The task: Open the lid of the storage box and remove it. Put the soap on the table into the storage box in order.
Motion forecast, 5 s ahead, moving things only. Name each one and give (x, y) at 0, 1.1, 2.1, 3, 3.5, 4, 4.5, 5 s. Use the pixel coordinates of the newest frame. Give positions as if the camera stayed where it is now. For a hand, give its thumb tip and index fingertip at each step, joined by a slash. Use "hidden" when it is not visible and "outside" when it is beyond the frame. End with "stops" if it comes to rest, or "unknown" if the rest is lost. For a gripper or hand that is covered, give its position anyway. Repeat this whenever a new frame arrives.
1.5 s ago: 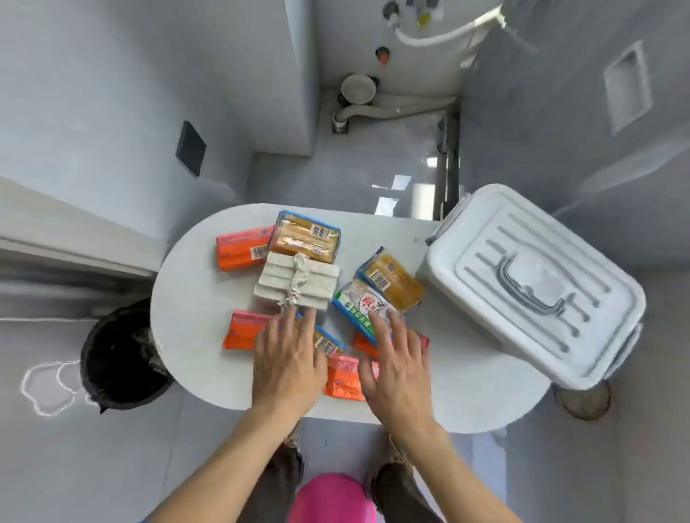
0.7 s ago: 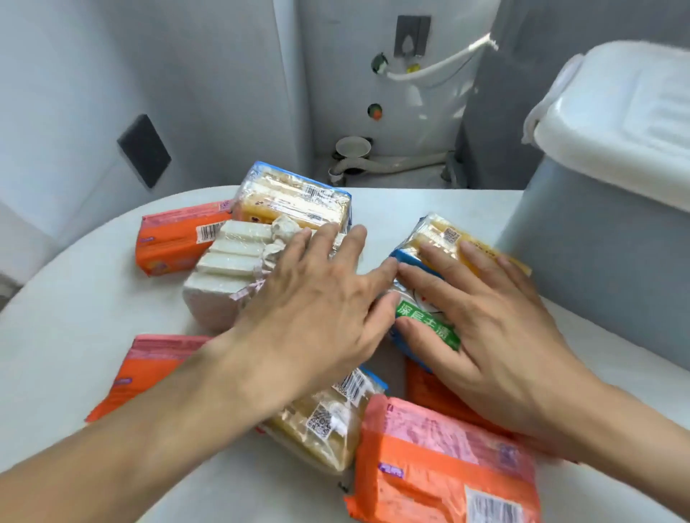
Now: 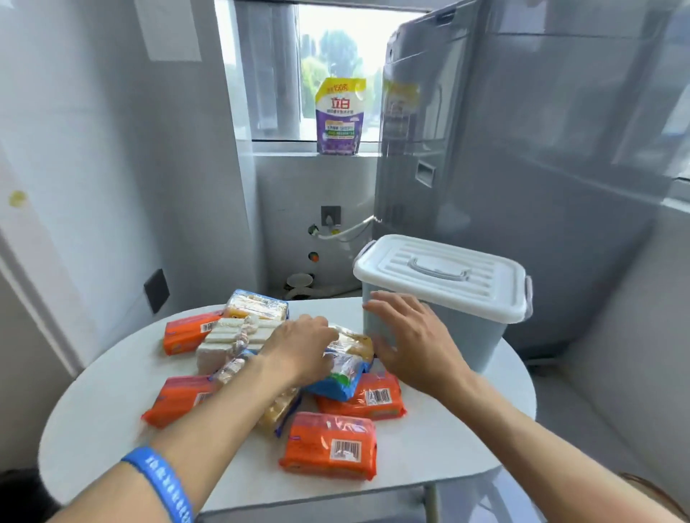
white box lid with handle: (442, 272) (431, 280) (404, 277) (406, 272) (452, 234) (468, 271) (424, 327) (438, 351)
blue storage box: (447, 329) (447, 329) (447, 329) (447, 329) (405, 295) (345, 233) (334, 233) (436, 298)
left hand: (332, 349)/(334, 338) (366, 245)/(367, 243) (353, 262)/(329, 256) (361, 269)/(332, 252) (398, 312)/(398, 282) (316, 275)/(333, 255) (317, 269)/(326, 248) (401, 299)/(413, 289)
right hand: (379, 335)/(371, 302) (422, 305)/(416, 286) (480, 285)/(487, 313) (388, 306)/(401, 273) (424, 253)/(458, 234) (446, 295)/(476, 276) (408, 364)/(422, 333) (457, 289)/(460, 277)

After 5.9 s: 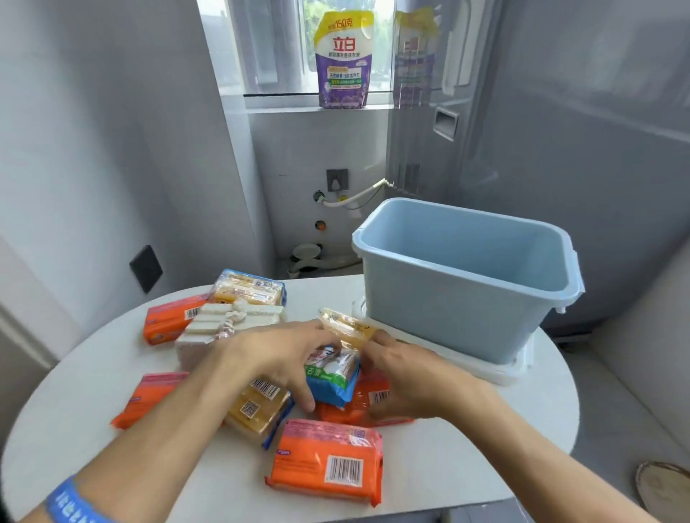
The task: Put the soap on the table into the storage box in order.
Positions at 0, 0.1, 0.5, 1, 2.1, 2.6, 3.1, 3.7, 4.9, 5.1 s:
orange soap pack: (364, 401) (363, 400) (391, 367) (410, 294) (498, 283) (495, 300) hidden hidden (498, 293) (498, 293)
blue and green soap pack: (332, 372) (331, 371) (312, 328) (333, 281) (427, 256) (427, 267) hidden hidden hidden hidden
yellow and blue soap pack: (254, 404) (254, 404) (254, 404) (254, 404) (254, 404) (254, 404) (254, 404) (230, 324) (406, 264) (403, 267)
yellow and blue soap pack: (349, 328) (349, 328) (349, 328) (349, 328) (349, 328) (349, 328) (349, 328) (326, 321) (444, 277) (446, 279)
left hand: (311, 412)/(338, 350) (314, 407)/(341, 346) (337, 340)/(315, 297) (334, 248)/(355, 283) (406, 268)/(409, 247) (403, 280)/(407, 283) (267, 367)/(283, 344) (270, 305)/(292, 302) (401, 261)/(400, 247) (384, 265)/(399, 261)
right hand: (360, 414)/(360, 363) (363, 423)/(359, 363) (397, 382)/(395, 340) (410, 274)/(373, 291) (498, 263)/(492, 258) (497, 300)/(479, 303) (324, 333)/(328, 319) (339, 318)/(322, 321) (448, 279)/(467, 278) (458, 293)/(475, 291)

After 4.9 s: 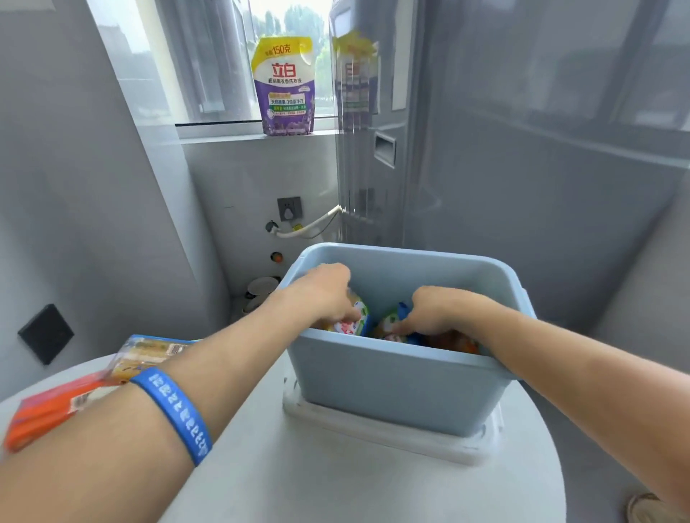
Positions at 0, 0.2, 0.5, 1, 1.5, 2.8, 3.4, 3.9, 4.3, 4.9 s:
yellow and blue soap pack: (347, 317) (344, 320) (323, 324) (323, 324) (323, 324) hidden hidden hidden hidden hidden
orange soap pack: hidden hidden hidden hidden outside (379, 306) (383, 325) (375, 320) stops
orange soap pack: outside outside outside outside outside (447, 320) (452, 333) (443, 321) stops
orange soap pack: (59, 410) (59, 410) (59, 410) (59, 410) (59, 410) (59, 410) (59, 410) (59, 410) (79, 402) (47, 339)
yellow and blue soap pack: (151, 356) (151, 356) (151, 356) (151, 356) (151, 356) (151, 356) (151, 356) (151, 356) (151, 356) (118, 319)
left hand: (343, 310)/(343, 293) (323, 317)/(343, 309) (329, 292)/(347, 289) (100, 393)/(118, 373) outside (389, 297)/(372, 285) (380, 315)/(360, 322) (129, 333)/(136, 310) (82, 424)/(89, 371) (57, 341)/(29, 337)
right hand: (400, 327)/(421, 326) (412, 345)/(430, 343) (397, 337)/(410, 340) (136, 518)/(158, 480) outside (433, 301)/(436, 289) (447, 316)/(440, 318) (163, 353)/(161, 368) (161, 348)/(149, 326) (105, 323)/(141, 280)

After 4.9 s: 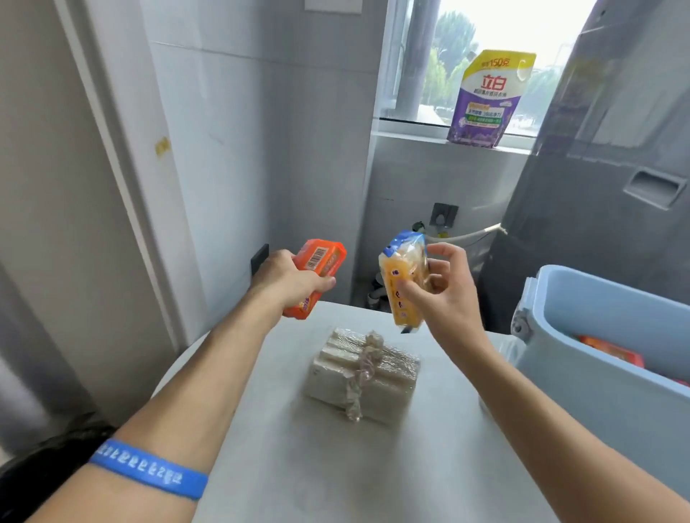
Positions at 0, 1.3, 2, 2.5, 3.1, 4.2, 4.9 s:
blue storage box: (620, 367) (620, 367) (620, 367) (620, 367) (620, 367) (620, 367) (632, 409)
orange soap pack: (314, 276) (562, 328) (583, 337) (551, 343) stops
yellow and blue soap pack: (404, 280) outside (677, 372) (636, 363) (568, 350) stops
wrapped white soap bundle: (363, 374) (363, 374) (363, 374) (363, 374) (353, 373) outside (485, 331)
left hand: (335, 281)/(306, 270) (563, 311)/(568, 308) (650, 352)/(578, 360) (570, 334)/(554, 351) (346, 339)/(332, 354) (619, 351)/(619, 350) (584, 404)/(585, 394)
right hand: (397, 281)/(422, 254) outside (678, 398)/(646, 398) (630, 345)/(608, 344) (365, 422)/(377, 342) (667, 341)/outside outside

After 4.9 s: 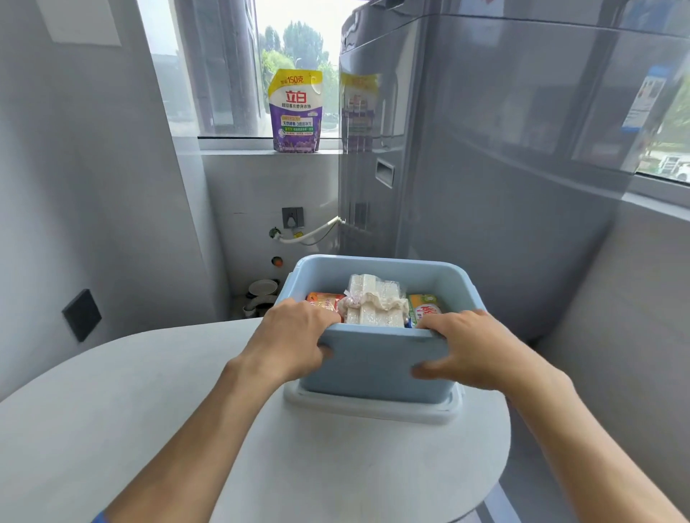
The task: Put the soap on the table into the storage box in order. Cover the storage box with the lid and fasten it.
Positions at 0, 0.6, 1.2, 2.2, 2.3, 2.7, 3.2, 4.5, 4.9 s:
white box lid with handle: (372, 405) (372, 405) (372, 405) (447, 365) (447, 359) (317, 282) (251, 305) stops
blue storage box: (379, 336) (309, 308) (241, 342) (242, 346) (245, 346) (209, 372) stops
left hand: (331, 344)/(329, 337) (241, 336)/(232, 336) (268, 354)/(251, 335) (329, 339)/(315, 332) (331, 343)/(324, 336) (147, 262)/(159, 275) (145, 317)/(146, 310) (145, 318)/(144, 323) (158, 327)/(150, 304)
right hand: (417, 356)/(427, 344) (376, 329)/(379, 326) (336, 337)/(330, 294) (410, 383)/(447, 371) (412, 369)/(452, 363) (300, 325)/(320, 287) (237, 341)/(240, 327) (343, 292)/(356, 313) (326, 311)/(321, 290)

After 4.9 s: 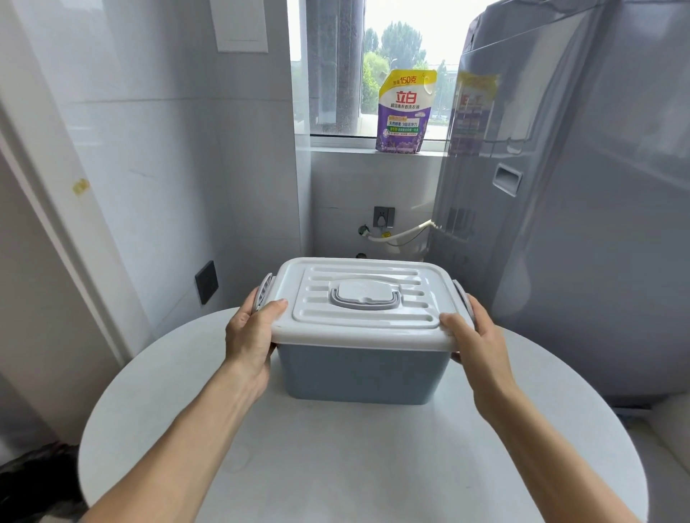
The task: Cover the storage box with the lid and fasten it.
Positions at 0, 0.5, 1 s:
white box lid with handle: (367, 298) (364, 300) (363, 274)
blue storage box: (363, 369) (356, 372) (354, 330)
left hand: (286, 305)/(279, 283) (299, 353)/(275, 288) (313, 310)/(285, 266)
right hand: (442, 318)/(441, 295) (433, 354)/(449, 300) (421, 313)/(432, 287)

